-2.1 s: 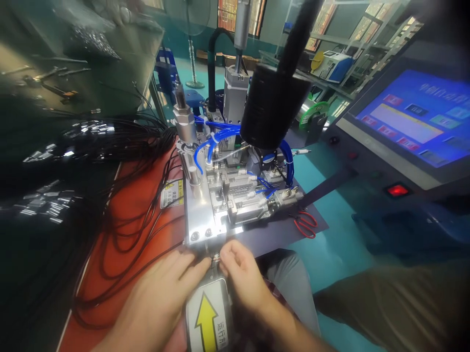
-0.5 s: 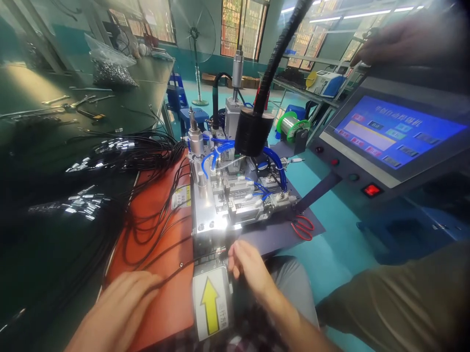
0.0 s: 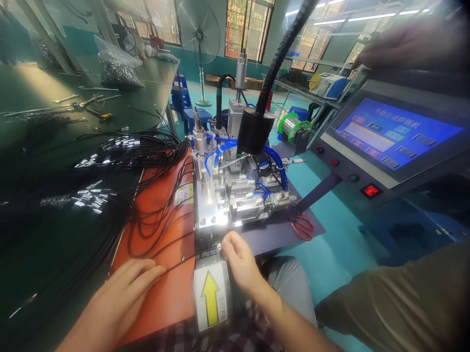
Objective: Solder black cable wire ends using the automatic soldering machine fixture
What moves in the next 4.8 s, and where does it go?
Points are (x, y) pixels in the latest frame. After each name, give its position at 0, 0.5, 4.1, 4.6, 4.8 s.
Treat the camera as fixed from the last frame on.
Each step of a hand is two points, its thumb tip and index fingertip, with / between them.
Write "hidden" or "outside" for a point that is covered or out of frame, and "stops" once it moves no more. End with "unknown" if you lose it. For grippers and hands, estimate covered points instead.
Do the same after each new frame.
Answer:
black cable: hidden hidden (90, 338) (111, 301) (115, 296)
left hand: (143, 283)/(163, 272) (137, 284)/(165, 269) (188, 333)/(203, 283) (211, 270)/(210, 280) (211, 266)/(211, 273)
right hand: (221, 237)/(227, 251) (245, 267)/(243, 281) (204, 309)/(210, 322) (218, 267)/(220, 266) (215, 265)/(215, 267)

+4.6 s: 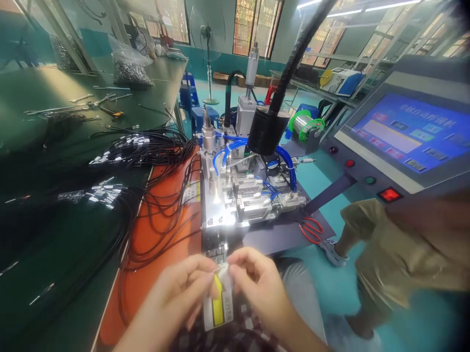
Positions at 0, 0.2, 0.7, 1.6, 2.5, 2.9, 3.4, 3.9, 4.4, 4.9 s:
black cable: (121, 298) (125, 293) (127, 291) (145, 272) (145, 276) (145, 275) (146, 276) (223, 277) (219, 268) (143, 276)
left hand: (218, 272)/(217, 281) (218, 268)/(218, 274) (208, 268)/(211, 261) (222, 254)/(222, 260) (223, 259)/(220, 265) (222, 260)/(219, 278) (220, 257)/(216, 279) (227, 269)/(219, 275) (223, 264)/(214, 280) (218, 261)/(212, 286)
right hand: (226, 269)/(227, 267) (222, 267)/(222, 268) (211, 263)/(221, 272) (227, 266)/(228, 276) (233, 262)/(230, 270) (226, 264)/(227, 274) (226, 266)/(227, 270) (224, 268)/(230, 273) (227, 259)/(228, 265) (217, 268)/(224, 271)

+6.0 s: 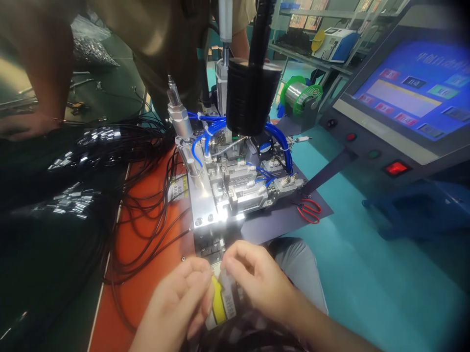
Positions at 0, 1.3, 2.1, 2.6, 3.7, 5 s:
black cable: (120, 308) (124, 307) (124, 310) (124, 311) (217, 244) (221, 242)
left hand: (213, 266)/(207, 296) (219, 271)/(212, 295) (221, 269)/(212, 297) (230, 274)/(219, 301) (199, 263)/(219, 247) (196, 266)/(218, 243)
right hand: (224, 262)/(226, 274) (212, 277)/(224, 276) (223, 274)/(228, 279) (223, 279)/(238, 291) (225, 238)/(232, 247) (225, 238)/(230, 247)

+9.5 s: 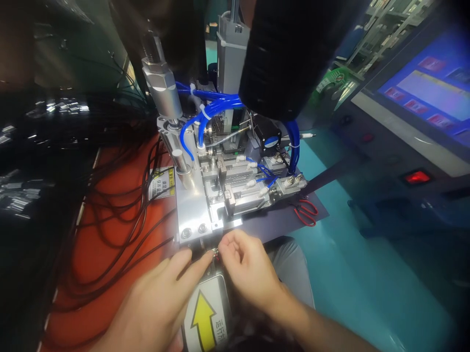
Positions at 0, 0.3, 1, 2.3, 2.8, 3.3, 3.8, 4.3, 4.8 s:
black cable: (214, 253) (215, 252) (215, 252) (214, 253) (210, 254) (210, 254) (212, 252) (212, 252) (172, 271)
left hand: (182, 281)/(208, 253) (182, 282)/(207, 255) (184, 278)/(208, 253) (184, 278)/(206, 255) (183, 273)/(201, 259) (174, 274)/(199, 257) (173, 277)/(203, 254) (173, 275)/(204, 253) (119, 308)/(146, 285)

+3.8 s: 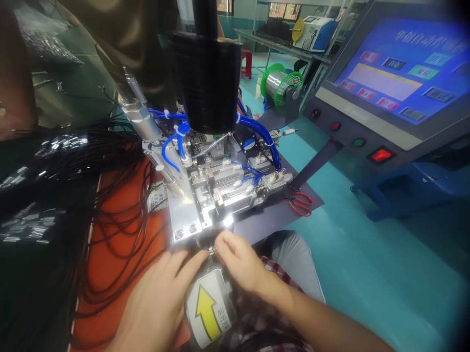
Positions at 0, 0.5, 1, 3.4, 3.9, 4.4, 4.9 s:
black cable: (210, 251) (210, 252) (175, 273) hidden hidden hidden hidden
black cable: hidden hidden hidden outside outside outside (199, 313)
left hand: (177, 278)/(202, 255) (176, 277)/(202, 253) (133, 311)/(154, 288) outside outside unknown

